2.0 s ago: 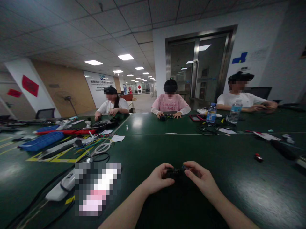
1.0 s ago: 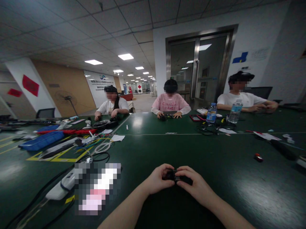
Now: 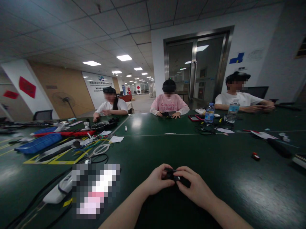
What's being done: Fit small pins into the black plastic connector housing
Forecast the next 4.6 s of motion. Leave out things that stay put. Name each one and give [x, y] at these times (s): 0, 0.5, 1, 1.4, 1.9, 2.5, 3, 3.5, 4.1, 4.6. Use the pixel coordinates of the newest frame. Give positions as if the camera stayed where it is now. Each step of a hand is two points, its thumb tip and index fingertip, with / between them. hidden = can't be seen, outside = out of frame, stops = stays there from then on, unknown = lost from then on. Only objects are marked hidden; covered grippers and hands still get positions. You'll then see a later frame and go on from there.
left hand: [175, 185]/[173, 171] [175, 183]/[172, 170] [172, 176]/[170, 166] [172, 177]/[170, 166] [171, 184]/[170, 171] stops
right hand: [178, 182]/[172, 176] [178, 181]/[172, 175] [179, 179]/[174, 170] [180, 179]/[176, 163] [181, 181]/[176, 171] [180, 181]/[176, 171] [180, 184]/[176, 172] [180, 183]/[176, 173] [178, 185]/[173, 178] [178, 185]/[173, 178]

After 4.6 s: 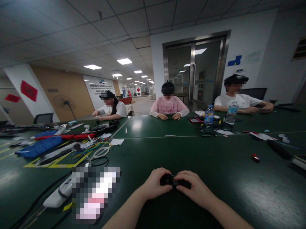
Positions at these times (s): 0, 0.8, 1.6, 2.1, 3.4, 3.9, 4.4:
left hand: [171, 189]/[172, 177] [172, 192]/[172, 175] [143, 176]/[139, 185] [149, 153]/[152, 157] [171, 189]/[171, 176] stops
right hand: [178, 188]/[174, 181] [179, 187]/[174, 176] [179, 186]/[175, 174] [179, 186]/[175, 174] [179, 187]/[175, 177] [178, 187]/[174, 179] [178, 187]/[174, 180]

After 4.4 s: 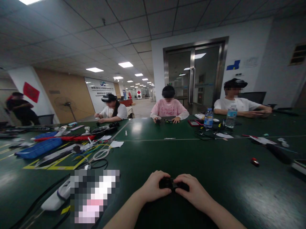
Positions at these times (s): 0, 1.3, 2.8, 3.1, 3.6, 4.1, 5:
small metal pin: hidden hidden hidden hidden hidden [179, 177] [191, 168]
right hand: [178, 190]/[173, 184] [177, 191]/[174, 184] [177, 190]/[174, 184] [177, 190]/[174, 184] [178, 186]/[175, 181] [180, 181]/[177, 176] [193, 169]/[190, 166]

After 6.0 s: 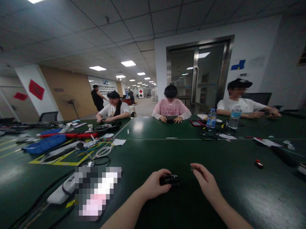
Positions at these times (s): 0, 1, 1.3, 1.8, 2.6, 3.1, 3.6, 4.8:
right hand: [194, 170]/[190, 166] [180, 184]/[176, 178] [178, 187]/[174, 181] [179, 189]/[174, 179] [179, 188]/[175, 178] [179, 187]/[175, 178] [179, 186]/[175, 178] [179, 184]/[175, 175]

